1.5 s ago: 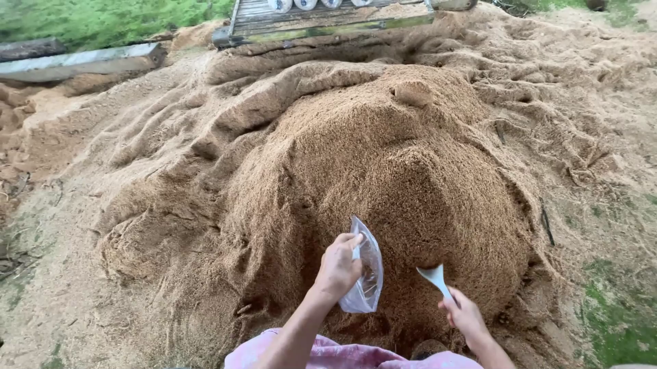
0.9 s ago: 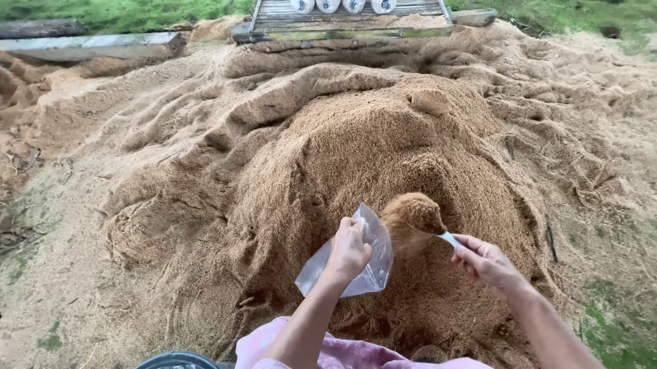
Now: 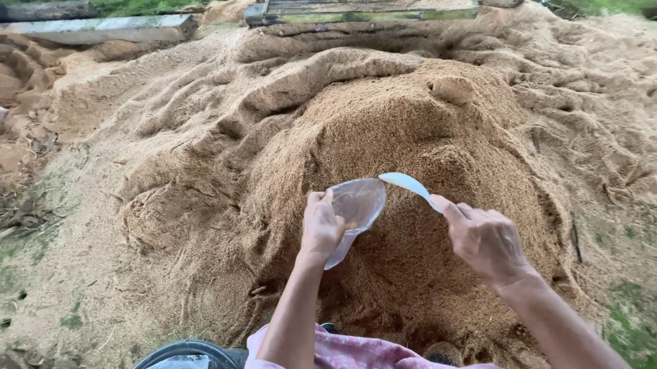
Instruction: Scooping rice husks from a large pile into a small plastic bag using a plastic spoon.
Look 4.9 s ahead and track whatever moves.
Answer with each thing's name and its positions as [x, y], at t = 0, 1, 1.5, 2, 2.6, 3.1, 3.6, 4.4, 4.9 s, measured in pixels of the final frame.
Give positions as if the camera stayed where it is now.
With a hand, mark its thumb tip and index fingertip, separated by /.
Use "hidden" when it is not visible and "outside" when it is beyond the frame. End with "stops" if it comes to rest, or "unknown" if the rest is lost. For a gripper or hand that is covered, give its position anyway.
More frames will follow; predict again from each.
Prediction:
clear plastic bag: [353, 213] [358, 210] [409, 247] [393, 259] [395, 265] [386, 265] [389, 254] [392, 260] [390, 266]
white plastic spoon: [414, 187] [395, 277] [455, 298] [444, 287] [465, 251] [413, 240] [504, 324] [478, 230] [417, 235]
left hand: [337, 223]/[330, 193] [344, 216]/[331, 184] [387, 241]/[403, 236] [378, 241]/[390, 225] [382, 246]/[389, 215] [382, 244]/[388, 235] [370, 241]/[376, 238] [378, 238]/[384, 230] [374, 239]/[385, 226]
right hand: [454, 218]/[449, 214] [426, 288]/[402, 275] [473, 330]/[467, 306] [448, 294]/[446, 286] [487, 276]/[476, 256] [468, 270]/[432, 248] [526, 340]/[518, 338] [490, 243]/[485, 237] [447, 254]/[437, 246]

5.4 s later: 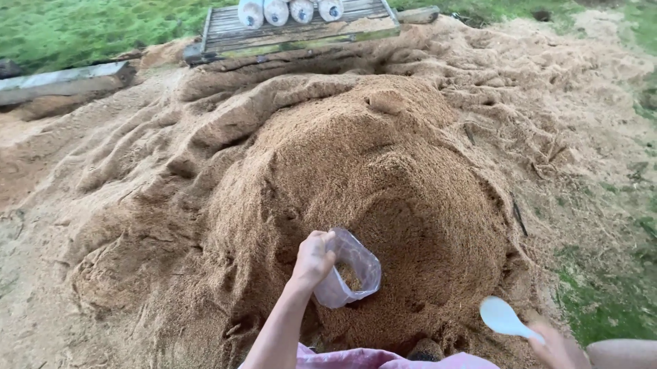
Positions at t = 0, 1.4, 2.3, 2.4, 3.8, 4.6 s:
white plastic spoon: [509, 321] [393, 234] [466, 332] [456, 318] [440, 239] [448, 275]
right hand: [533, 333]/[525, 336] [413, 246]/[407, 237] [479, 343]/[477, 339] [469, 327]/[467, 323] [467, 261]/[462, 247] [449, 280]/[447, 274]

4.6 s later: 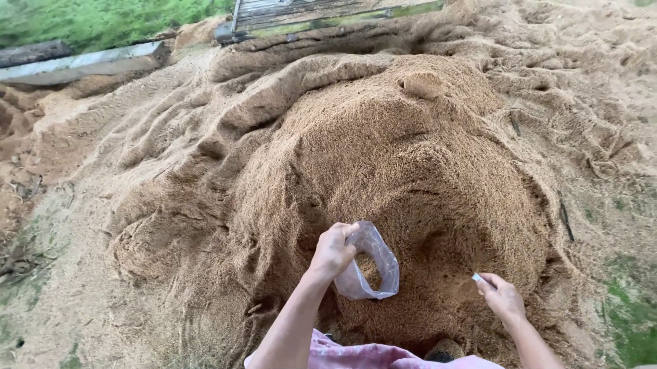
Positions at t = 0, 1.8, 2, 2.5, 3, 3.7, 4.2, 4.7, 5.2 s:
clear plastic bag: [368, 265] [366, 267] [362, 265] [366, 270] [367, 277] [369, 270] [370, 266] [373, 268] [364, 281]
white plastic spoon: [477, 279] [509, 340] [476, 293] [453, 243] [394, 241] [519, 337] [463, 265] [453, 231] [386, 251]
left hand: [350, 248]/[358, 223] [353, 245]/[362, 228] [343, 247]/[353, 229] [356, 253]/[365, 233] [361, 251]/[371, 230] [357, 251]/[359, 235] [353, 252]/[362, 225] [361, 250]/[370, 229] [355, 253]/[373, 247]
right hand: [479, 284]/[477, 277] [513, 348]/[514, 342] [484, 306]/[484, 302] [463, 254]/[459, 250] [419, 259]/[414, 254] [538, 348]/[533, 350] [469, 274]/[467, 268] [469, 247]/[465, 238] [425, 268]/[409, 260]

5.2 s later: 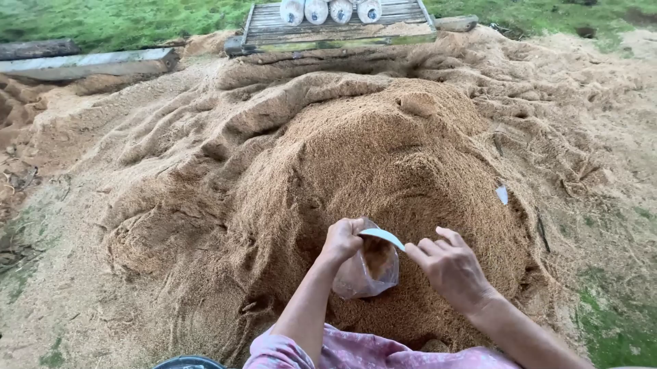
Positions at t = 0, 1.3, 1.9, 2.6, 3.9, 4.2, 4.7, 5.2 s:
white plastic spoon: [388, 238] [450, 253] [404, 234] [496, 342] [394, 230] [454, 239] [456, 289] [438, 228]
left hand: [358, 242]/[375, 236] [353, 239]/[361, 217] [354, 243]/[361, 229] [352, 242]/[361, 218] [353, 242]/[366, 226] [353, 242]/[359, 231] [350, 239]/[359, 228] [349, 238]/[359, 223]
right hand: [422, 253]/[409, 245] [456, 264]/[452, 258] [427, 255]/[418, 242] [506, 349]/[506, 351] [429, 256]/[418, 241] [474, 275]/[471, 259] [467, 301]/[466, 297] [450, 248]/[446, 237]

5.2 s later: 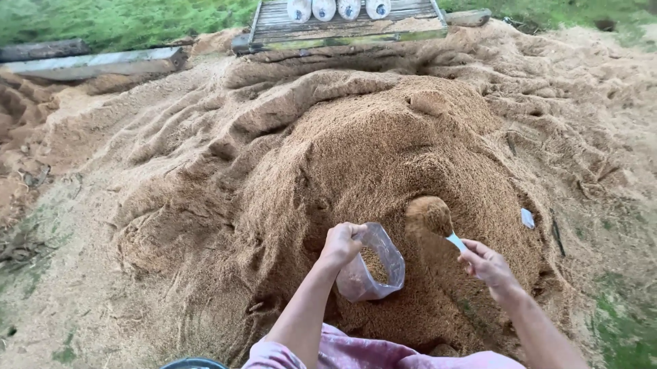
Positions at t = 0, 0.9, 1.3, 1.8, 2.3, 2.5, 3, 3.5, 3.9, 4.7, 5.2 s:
clear plastic bag: [372, 265] [364, 271] [367, 263] [363, 263] [363, 264] [364, 265] [359, 272] [364, 264] [361, 258] [358, 273] [360, 264]
white plastic spoon: [449, 235] [471, 265] [487, 314] [464, 285] [442, 245] [432, 235] [379, 234] [486, 314] [449, 282] [392, 234] [475, 297]
left hand: [357, 244]/[367, 229] [351, 247]/[359, 230] [358, 240]/[358, 226] [347, 244]/[357, 239] [348, 250]/[353, 226] [349, 250]/[356, 228] [352, 238]/[354, 226] [345, 255]/[351, 234] [338, 253]/[346, 227] [348, 253]/[353, 228] [343, 254]/[348, 227]
right hand: [461, 256]/[457, 244] [492, 284]/[481, 274] [508, 324]/[503, 324] [488, 297]/[483, 287] [452, 259]/[450, 257] [445, 251]/[442, 247] [412, 253]/[412, 249] [503, 332]/[498, 330] [455, 291]/[453, 287] [412, 262]/[410, 253] [488, 316]/[487, 311]

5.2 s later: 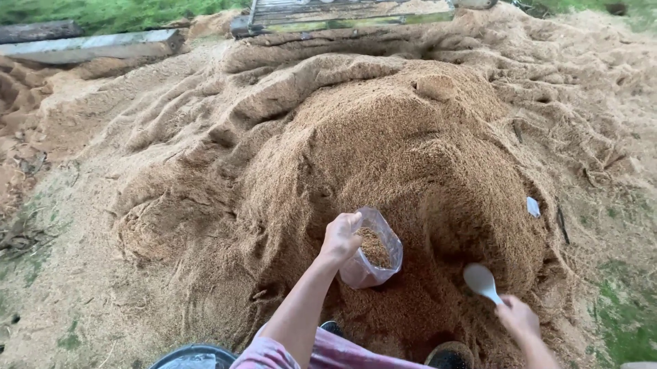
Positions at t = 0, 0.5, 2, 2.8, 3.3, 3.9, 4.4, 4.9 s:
clear plastic bag: [372, 251] [372, 246] [373, 250] [375, 250] [372, 258] [364, 226] [356, 217] [361, 221]
white plastic spoon: [485, 284] [451, 263] [480, 291] [452, 237] [408, 227] [393, 257] [369, 265] [383, 286]
left hand: [355, 241]/[359, 214] [354, 239]/[359, 212] [356, 241]/[361, 214] [359, 239]/[365, 216] [360, 239]/[367, 218] [349, 221]/[346, 195] [338, 216]/[329, 190] [347, 219]/[337, 192]
right hand: [498, 303]/[495, 298] [456, 273]/[454, 267] [499, 307]/[493, 302] [461, 257]/[460, 248] [433, 248]/[425, 236] [427, 273]/[407, 260] [393, 282]/[379, 265] [408, 302]/[390, 287]

